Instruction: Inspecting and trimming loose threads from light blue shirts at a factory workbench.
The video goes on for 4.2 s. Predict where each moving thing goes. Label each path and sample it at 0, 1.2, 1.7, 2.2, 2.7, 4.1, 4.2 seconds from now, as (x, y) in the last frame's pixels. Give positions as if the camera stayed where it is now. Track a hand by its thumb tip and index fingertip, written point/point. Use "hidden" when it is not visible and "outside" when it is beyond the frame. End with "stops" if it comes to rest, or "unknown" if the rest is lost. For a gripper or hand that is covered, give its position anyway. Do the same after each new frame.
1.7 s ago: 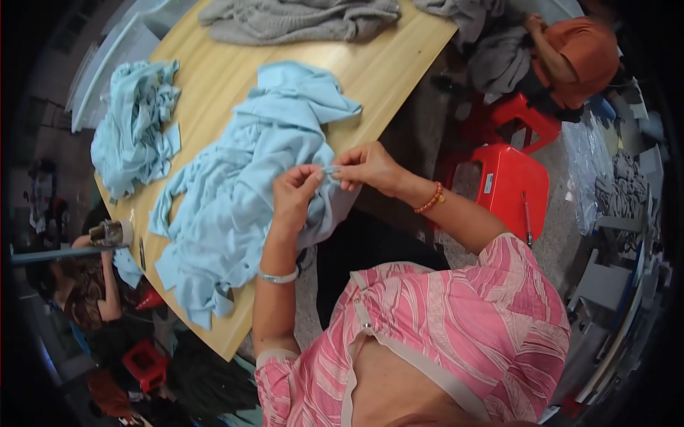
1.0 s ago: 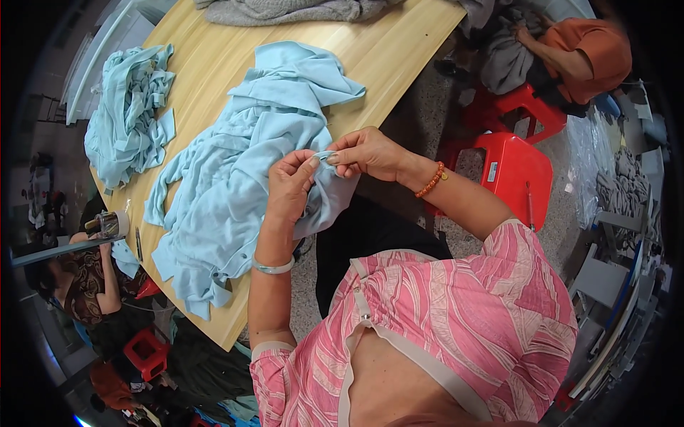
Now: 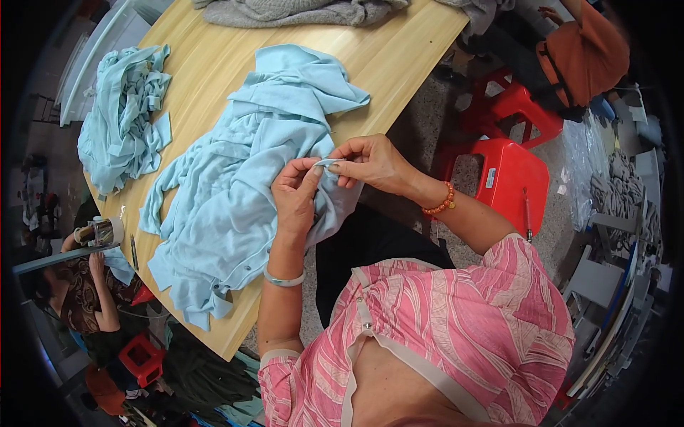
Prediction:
light blue button-up shirt: (262, 190) (262, 191) (260, 195) (264, 193) (302, 178) (197, 75) (197, 75)
left hand: (319, 167)/(318, 161) (316, 169)/(313, 162) (317, 176)/(314, 168) (324, 171)/(322, 167) (253, 229)/(223, 203) (219, 205)/(212, 191) (219, 216)/(215, 206)
right hand: (333, 166)/(328, 163) (336, 171)/(333, 169) (336, 172)/(333, 172) (346, 175)/(335, 151) (426, 102)/(408, 81) (299, 124)/(269, 83) (319, 123)/(288, 91)

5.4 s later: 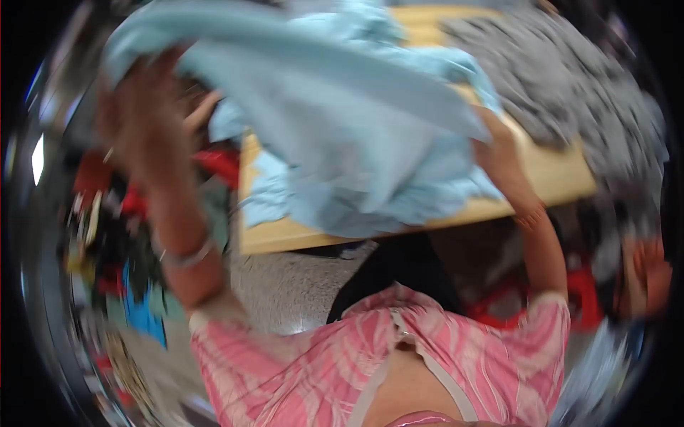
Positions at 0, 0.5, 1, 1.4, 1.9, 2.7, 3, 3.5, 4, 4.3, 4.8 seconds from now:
light blue button-up shirt: (342, 117) (368, 110) (501, 19) (437, 169) (430, 169) (399, 200) (407, 207) (413, 171) (410, 193) (408, 186) (400, 184)
left hand: (191, 74)/(174, 44) outside outside (336, 212)/(321, 168) (351, 190)/(352, 185) (321, 225)/(323, 219) (253, 231)/(256, 220) (308, 214)/(306, 204) (246, 185)/(244, 186) (246, 179)/(247, 178) (304, 159)/(296, 149)

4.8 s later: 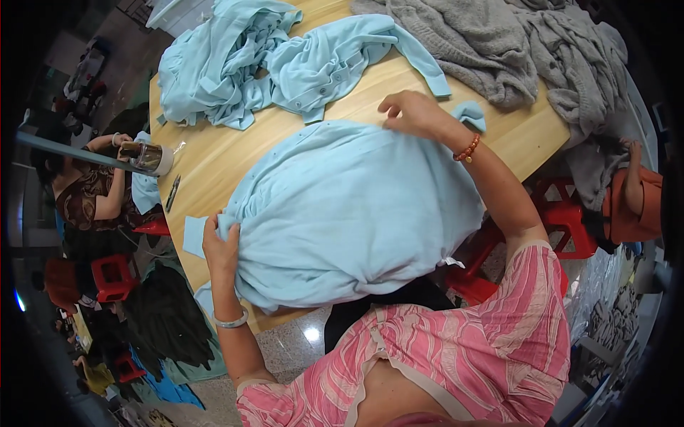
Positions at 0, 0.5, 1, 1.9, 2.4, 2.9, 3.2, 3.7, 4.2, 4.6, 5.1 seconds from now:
light blue button-up shirt: (347, 213) (352, 209) (362, 231) (369, 227) (364, 226) (347, 232) (351, 227) (360, 225) stops
left hand: (231, 224)/(218, 215) (211, 250)/(206, 243) (240, 280)/(240, 267) (287, 286)/(284, 280) (285, 293)/(282, 286) (316, 286)/(306, 277) (313, 289)/(307, 284) (312, 293)/(304, 286) (267, 247)/(270, 235) (283, 253)/(278, 247) (287, 250)/(287, 245)
right hand: (390, 117)/(388, 108) (419, 104)/(418, 99) (452, 174)/(438, 158) (479, 141)/(469, 127) (312, 280)/(307, 270) (313, 285)/(310, 275) (307, 280)/(313, 279) (313, 287)/(312, 279) (323, 286)/(319, 280) stops

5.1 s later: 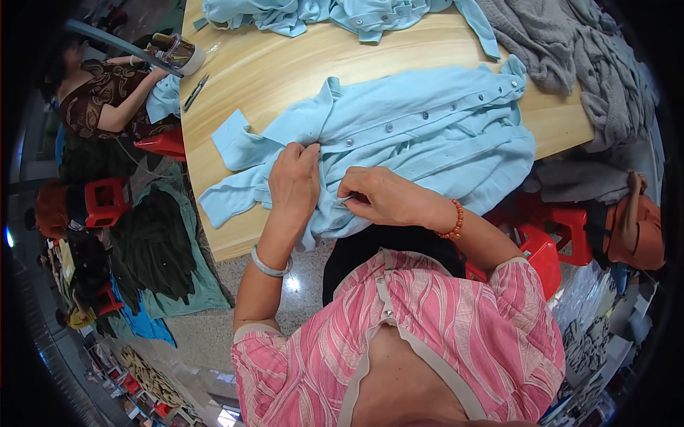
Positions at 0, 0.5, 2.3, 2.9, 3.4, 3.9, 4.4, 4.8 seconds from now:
light blue button-up shirt: (406, 144) (432, 144) (418, 145) (417, 137) (418, 131) (418, 136) (420, 135) (401, 129)
left hand: (316, 157)/(317, 152) (319, 177)/(318, 176) (328, 181)/(328, 180) (311, 181)/(310, 177) (357, 182)/(351, 169) (344, 177)/(342, 171) (355, 147)/(351, 144) (363, 155)/(361, 158)
right hand: (350, 203)/(347, 196) (344, 207)/(345, 198) (352, 188)/(347, 178) (375, 173)/(370, 166) (373, 167)/(372, 174) (372, 177)/(370, 172) (373, 182)/(373, 172) (376, 172)/(375, 161)

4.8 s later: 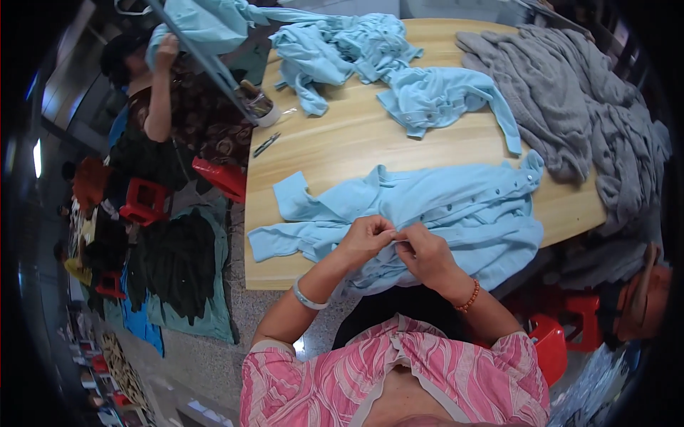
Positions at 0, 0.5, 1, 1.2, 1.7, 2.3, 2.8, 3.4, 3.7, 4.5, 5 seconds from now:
light blue button-up shirt: (427, 213) (427, 219) (428, 217) (429, 219) (446, 216) (453, 220) (456, 219) (447, 214) (444, 217) (436, 226) (435, 231)
left hand: (394, 231)/(392, 234) (404, 241)/(402, 234) (398, 237)/(398, 233) (387, 240)/(387, 237) (413, 250)/(418, 237) (409, 218)/(409, 211) (408, 222)/(404, 222) (415, 232)/(415, 229) (405, 230)/(407, 229) (392, 234)/(392, 234) (401, 244)/(404, 228)
right hand: (402, 246)/(402, 236) (413, 242)/(409, 233) (412, 243)/(410, 239) (413, 251)/(415, 246) (425, 249)/(424, 242) (421, 249)/(421, 242) (416, 244)/(419, 236) (420, 238)/(424, 231) (421, 240)/(422, 231) (431, 241)/(431, 235) (429, 244)/(426, 245)

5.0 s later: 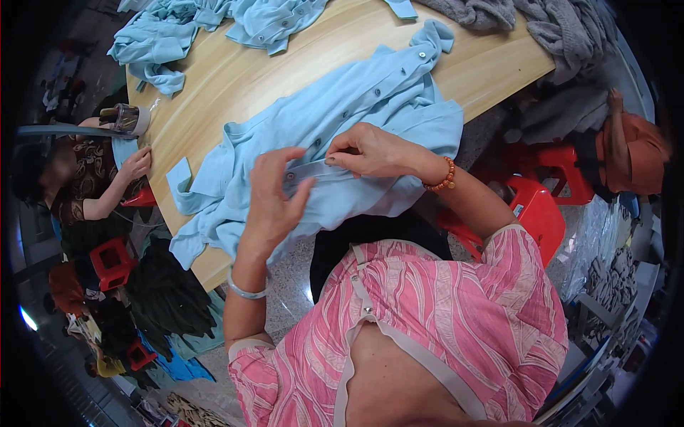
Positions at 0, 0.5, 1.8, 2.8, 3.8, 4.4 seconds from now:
light blue button-up shirt: (337, 144) (339, 142) (303, 157) (306, 156) (336, 148) (336, 138)
left hand: (305, 177)/(299, 159) (322, 172)/(316, 162) (332, 145)/(329, 149) (323, 156)/(324, 151) (337, 151)/(334, 136) (343, 128)/(338, 131)
right hand: (335, 162)/(336, 163) (332, 170)/(332, 160) (344, 159)/(339, 152) (343, 158)/(337, 150) (357, 147)/(355, 140) (357, 146)/(358, 134)

